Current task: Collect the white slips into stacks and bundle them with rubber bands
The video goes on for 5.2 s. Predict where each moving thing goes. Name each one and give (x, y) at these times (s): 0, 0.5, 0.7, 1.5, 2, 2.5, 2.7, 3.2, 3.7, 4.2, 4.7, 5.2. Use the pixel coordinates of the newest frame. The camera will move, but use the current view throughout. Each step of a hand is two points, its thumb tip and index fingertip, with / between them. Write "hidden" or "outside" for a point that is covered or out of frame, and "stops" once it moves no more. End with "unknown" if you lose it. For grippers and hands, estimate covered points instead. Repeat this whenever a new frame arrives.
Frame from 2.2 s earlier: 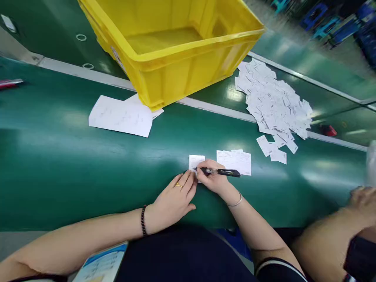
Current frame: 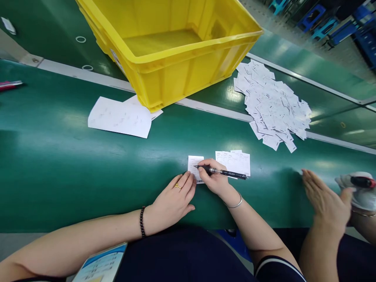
black pen: (223, 172) (221, 172) (221, 172) (219, 172) (213, 173) (239, 161) (239, 155) (223, 169) (219, 174) (219, 174) (227, 172) (212, 174)
white printed slip: (196, 168) (196, 168) (196, 168) (196, 168) (197, 169) (224, 161) (231, 159) stops

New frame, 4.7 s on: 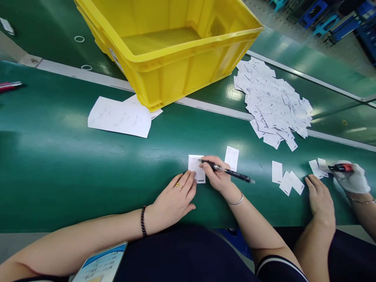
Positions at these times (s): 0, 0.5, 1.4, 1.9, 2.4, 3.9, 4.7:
black pen: (227, 171) (213, 173) (219, 167) (217, 170) (215, 167) (220, 170) (218, 170)
white printed slip: (197, 168) (197, 168) (198, 169) (198, 169) (199, 169) (237, 157) (237, 157)
right hand: (205, 163)/(201, 160) (208, 159)/(204, 156) (206, 158)/(217, 154) (205, 159)/(217, 155) (203, 160)/(216, 156) (197, 169)/(198, 171) (197, 170)/(202, 168)

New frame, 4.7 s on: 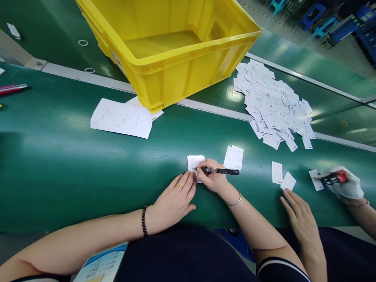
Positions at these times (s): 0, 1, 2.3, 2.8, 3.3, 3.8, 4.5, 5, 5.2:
black pen: (218, 171) (211, 171) (241, 163) (219, 169) (217, 170) (218, 171) (212, 164) (253, 153) (261, 158)
white printed slip: (196, 168) (198, 169) (239, 159) (239, 159) (239, 159) (239, 159) (239, 159) (239, 159) hidden
white printed slip: hidden hidden (196, 168) (196, 168) (196, 168) (196, 168) (198, 168) (243, 161) (243, 161)
right hand: (198, 171)/(202, 169) (206, 160)/(204, 158) (226, 155)/(216, 152) (198, 167)/(197, 169) (196, 168)/(195, 169) (197, 168)/(195, 170) (202, 160)/(205, 154) (254, 144)/(257, 139) (242, 147)/(235, 142)

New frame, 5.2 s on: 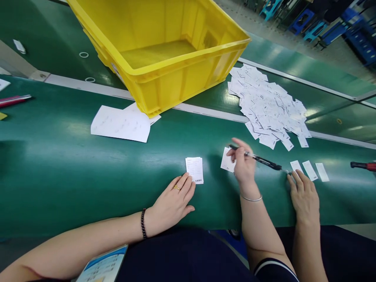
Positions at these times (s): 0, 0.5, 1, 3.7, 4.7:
black pen: (256, 157) (214, 172) (214, 173) hidden (215, 174)
right hand: (237, 148)/(230, 143) (197, 170)/(195, 171) (196, 171)/(195, 172) unknown

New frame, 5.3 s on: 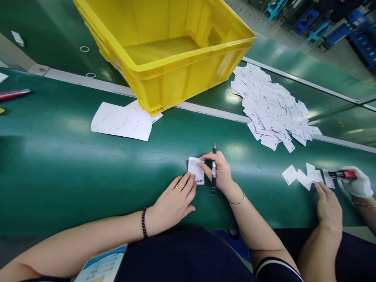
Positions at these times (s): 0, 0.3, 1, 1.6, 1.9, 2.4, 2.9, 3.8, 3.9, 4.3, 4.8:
black pen: (214, 169) (241, 160) (221, 168) (217, 174) (217, 174) (221, 171) (209, 172) (235, 163) (223, 167) (219, 173) (218, 173)
white printed slip: (196, 171) (221, 166) (235, 162) stops
white printed slip: hidden (197, 170) (197, 170) (197, 170) (197, 170) (197, 170) (197, 170) (242, 167) stops
right hand: (201, 162)/(202, 158) (225, 151)/(231, 149) (202, 166)/(200, 163) (198, 172)/(196, 174) (198, 171)/(196, 174) (201, 168)/(198, 168) (201, 165)/(199, 161) (220, 157)/(212, 156) (205, 165)/(201, 164) (200, 171)/(199, 173) (200, 171)/(198, 174)

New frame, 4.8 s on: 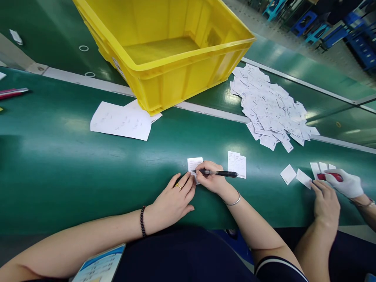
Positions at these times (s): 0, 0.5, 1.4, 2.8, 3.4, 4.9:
black pen: (217, 172) (217, 173) (211, 169) (216, 169) (261, 160) hidden
white printed slip: (196, 170) (196, 170) (196, 170) (201, 172) (248, 167) hidden
right hand: (199, 171)/(197, 174) (199, 171)/(198, 174) (203, 161)/(200, 155) (208, 160)/(218, 159) (253, 155)/(264, 154) unknown

